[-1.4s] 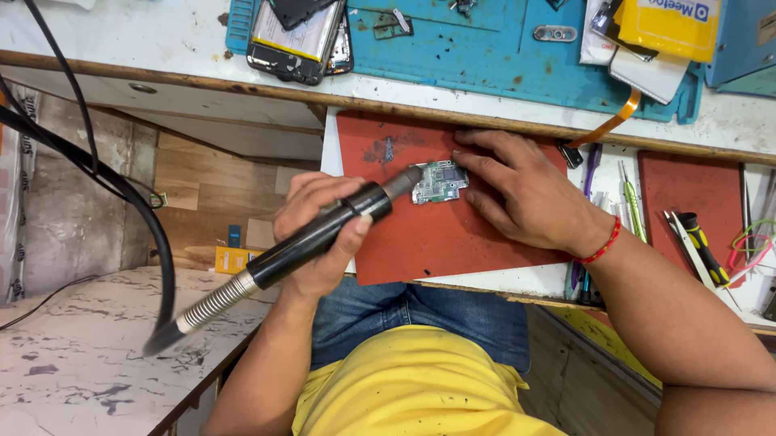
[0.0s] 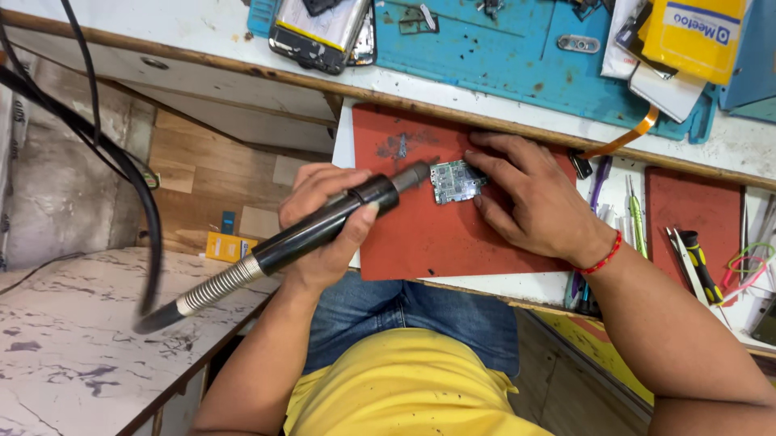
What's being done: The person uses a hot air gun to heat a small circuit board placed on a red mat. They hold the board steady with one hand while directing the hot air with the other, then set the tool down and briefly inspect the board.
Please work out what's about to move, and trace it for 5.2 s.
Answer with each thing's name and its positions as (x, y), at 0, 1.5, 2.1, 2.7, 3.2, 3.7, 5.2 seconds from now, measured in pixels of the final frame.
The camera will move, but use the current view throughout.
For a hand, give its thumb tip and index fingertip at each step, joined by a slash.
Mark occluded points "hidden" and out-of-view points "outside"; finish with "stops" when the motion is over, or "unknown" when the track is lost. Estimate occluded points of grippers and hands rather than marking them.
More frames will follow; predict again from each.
black hot air gun: (315, 230) (320, 252) (317, 232) (336, 248) (324, 248) (319, 242) (318, 233)
small green circuit board: (457, 180) (449, 181) (445, 194) (443, 192) (446, 185) (453, 175) (451, 182)
left hand: (381, 223)/(371, 191) (379, 228)/(368, 196) (386, 222)/(371, 187) (398, 234)/(386, 197) (384, 227)/(373, 193) (380, 223)/(371, 192) (381, 218)/(369, 189)

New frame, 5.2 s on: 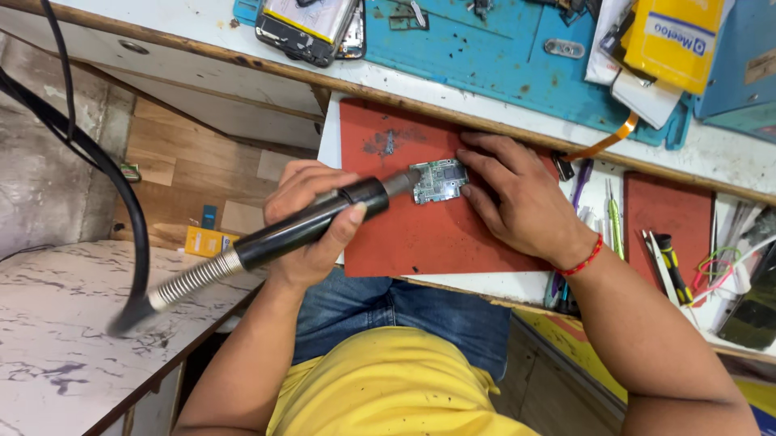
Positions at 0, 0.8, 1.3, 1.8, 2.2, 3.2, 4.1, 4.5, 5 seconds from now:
black hot air gun: (302, 229) (311, 247) (317, 248) (309, 237) (323, 240) (301, 230) (300, 231) (304, 243) (302, 243)
small green circuit board: (438, 180) (434, 186) (432, 200) (429, 190) (429, 194) (442, 181) (445, 176) (443, 181) (439, 188)
left hand: (367, 214)/(355, 185) (372, 229)/(361, 195) (379, 242)/(372, 205) (377, 233)/(368, 196) (386, 228)/(372, 187) (367, 223)/(357, 191) (367, 219)/(355, 189) (362, 221)/(353, 191) (362, 226)/(351, 196)
right hand: (466, 190)/(459, 150) (462, 201)/(454, 160) (466, 207)/(453, 171) (461, 198)/(454, 160) (461, 201)/(451, 164) (465, 207)/(462, 156) (470, 203)/(454, 155) (469, 208)/(456, 158) (470, 213)/(454, 166)

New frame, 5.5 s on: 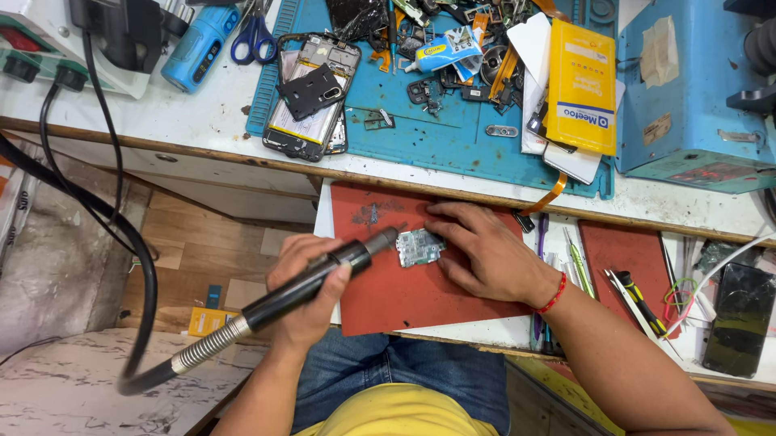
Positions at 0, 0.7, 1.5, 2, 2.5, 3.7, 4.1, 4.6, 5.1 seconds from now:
black hot air gun: (299, 291) (316, 295) (313, 291) (316, 295) (321, 299) (325, 305) (318, 293) (315, 292) (319, 301)
left hand: (356, 274)/(346, 250) (373, 277)/(361, 247) (377, 277)/(363, 248) (371, 285)/(361, 255) (376, 285)/(362, 254) (374, 287)/(363, 258) (376, 285)/(363, 253) (371, 280)/(360, 250) (372, 288)/(362, 258)
right hand: (449, 266)/(430, 225) (446, 257)/(432, 218) (443, 258)/(432, 227) (444, 254)/(433, 224) (444, 256)/(431, 224) (445, 248)/(435, 217) (443, 253)/(433, 222) (443, 254)/(433, 225) (445, 248)/(435, 219)

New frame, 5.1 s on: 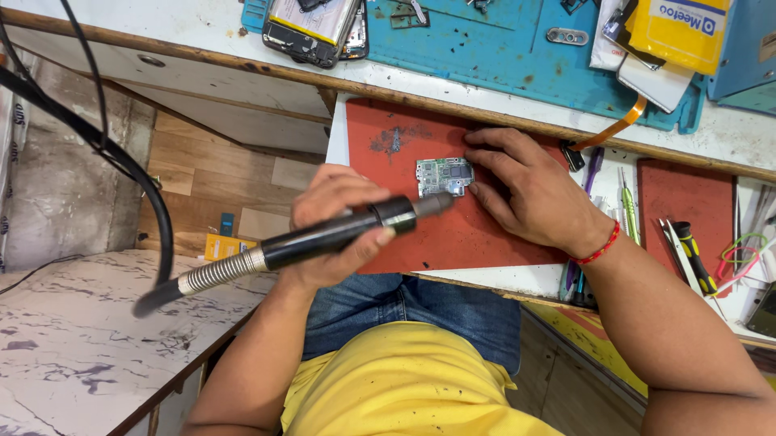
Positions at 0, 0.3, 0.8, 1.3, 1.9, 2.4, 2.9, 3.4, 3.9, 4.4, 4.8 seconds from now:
black hot air gun: (329, 236) (330, 235) (332, 232) (317, 222) (326, 235) (319, 237) (320, 235) (316, 226) (317, 225) (329, 231) (325, 240)
left hand: (390, 226)/(379, 191) (388, 222)/(377, 189) (393, 221)/(380, 185) (379, 213)/(366, 181) (385, 215)/(372, 184) (376, 217)/(365, 187) (380, 219)/(369, 187) (380, 210)/(365, 178) (381, 217)/(369, 181) (395, 232)/(383, 196) (388, 234)/(378, 200)

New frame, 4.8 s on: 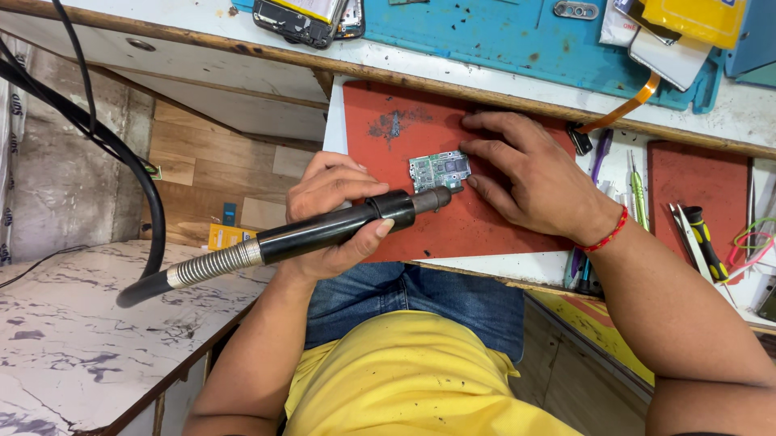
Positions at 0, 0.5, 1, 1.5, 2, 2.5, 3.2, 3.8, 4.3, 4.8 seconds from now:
black hot air gun: (325, 231) (324, 229) (325, 231) (324, 216) (317, 214) (313, 217) (311, 218) (316, 222) (310, 215) (323, 218)
small green circuit board: (439, 172) (439, 171) (439, 172) (437, 181) (439, 177) (450, 159) (448, 160) (452, 157) (449, 169) (443, 176)
left hand: (390, 224)/(379, 190) (388, 220)/(378, 190) (390, 225)/(380, 193) (392, 208)/(377, 172) (383, 206)/(368, 174) (379, 204)/(364, 173) (376, 204)/(363, 175) (377, 206)/(364, 175) (373, 203)/(361, 175) (386, 206)/(370, 172)

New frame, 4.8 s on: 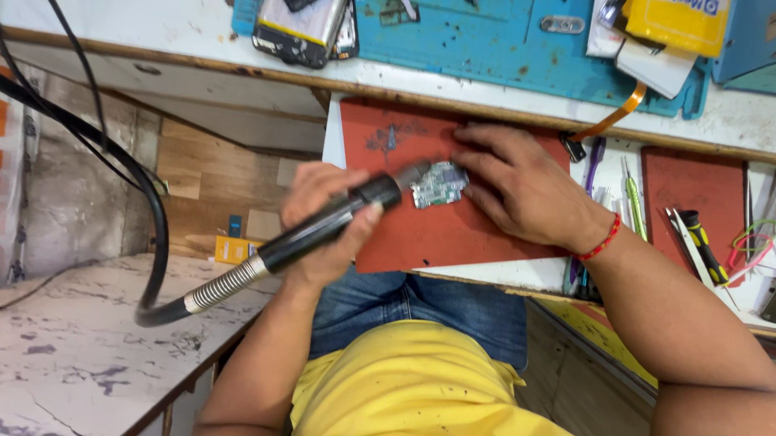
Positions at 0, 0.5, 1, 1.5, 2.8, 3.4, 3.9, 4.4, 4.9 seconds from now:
black hot air gun: (320, 229) (313, 228) (319, 234) (314, 234) (329, 234) (320, 238) (328, 245) (328, 241) (314, 233)
left hand: (381, 216)/(366, 182) (375, 218)/(363, 186) (382, 221)/(371, 189) (376, 220)/(364, 186) (388, 228)/(377, 189) (385, 227)/(372, 189) (389, 232)/(374, 195) (391, 231)/(378, 192) (370, 212)/(356, 182)
right hand: (472, 194)/(456, 156) (465, 189)/(459, 152) (466, 191)/(459, 152) (467, 179)/(461, 142) (462, 193)/(453, 144) (465, 188)/(455, 150) stops

